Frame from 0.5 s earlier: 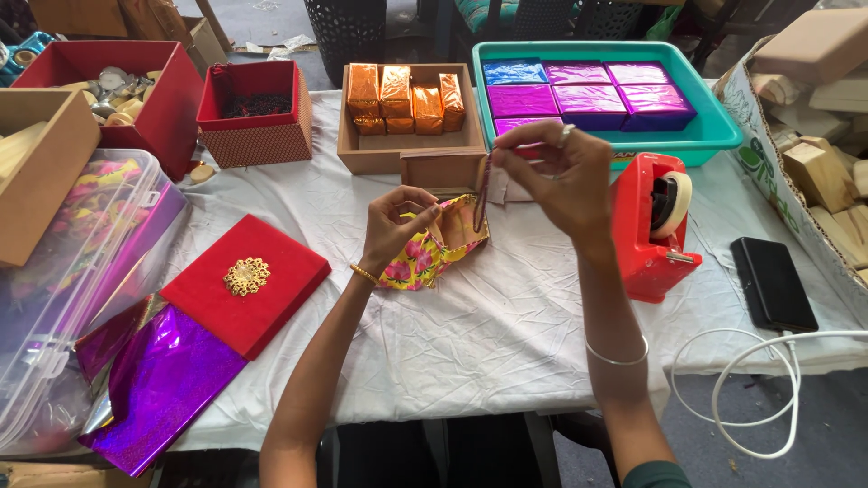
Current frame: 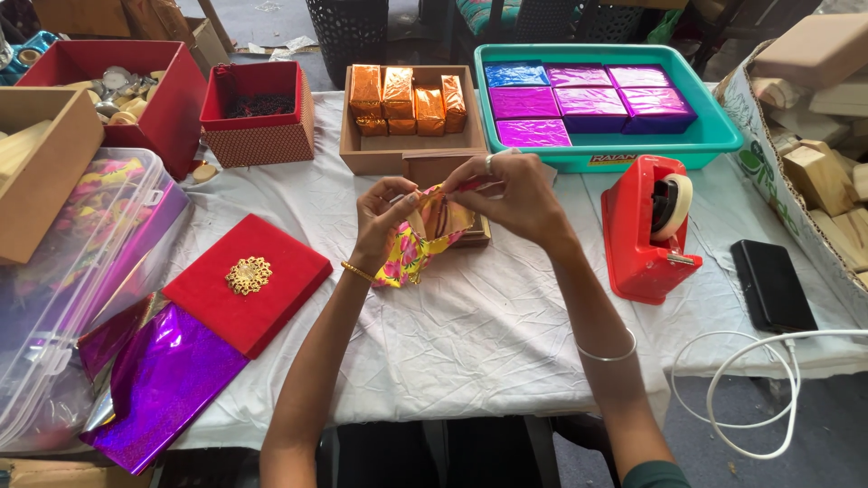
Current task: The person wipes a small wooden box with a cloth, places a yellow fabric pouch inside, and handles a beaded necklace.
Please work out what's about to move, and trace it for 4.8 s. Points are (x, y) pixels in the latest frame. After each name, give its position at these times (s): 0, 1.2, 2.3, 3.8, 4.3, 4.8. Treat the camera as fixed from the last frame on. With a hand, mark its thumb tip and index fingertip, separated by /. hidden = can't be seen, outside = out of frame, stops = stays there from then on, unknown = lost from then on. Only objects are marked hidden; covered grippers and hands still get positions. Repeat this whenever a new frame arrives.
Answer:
yellow floral drawstring pouch: (418, 239) (400, 227) (451, 198) (448, 198) (440, 188) (442, 194)
left hand: (413, 199)/(412, 188) (375, 181)/(380, 174) (419, 198)/(411, 182) (384, 177)/(379, 172) (349, 164)/(339, 160) (366, 169)/(360, 166)
right hand: (453, 194)/(449, 182) (447, 220)/(432, 202) (463, 180)/(493, 149) (515, 166)/(519, 149) (545, 157)/(552, 136) (540, 185)/(539, 161)

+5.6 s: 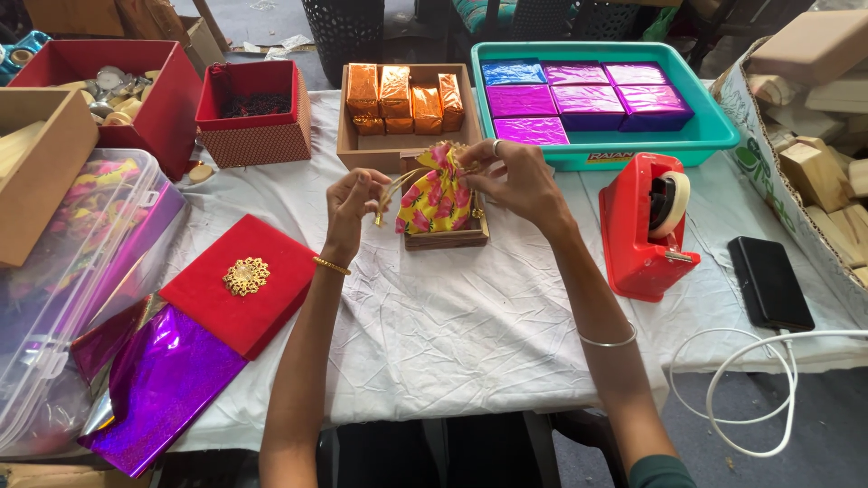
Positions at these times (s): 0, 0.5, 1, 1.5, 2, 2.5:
yellow floral drawstring pouch: (438, 192) (436, 204) (439, 200) (435, 213) (425, 210) (433, 210)
left hand: (367, 173)/(386, 183) (430, 210)/(414, 174) (424, 197)/(423, 186) (414, 199)/(426, 175) (412, 203)/(414, 176) (419, 201)/(426, 202)
right hand: (464, 180)/(463, 157) (458, 200)/(459, 170) (454, 187)/(442, 157) (457, 190)/(425, 181) (429, 205)/(420, 179) (441, 200)/(439, 173)

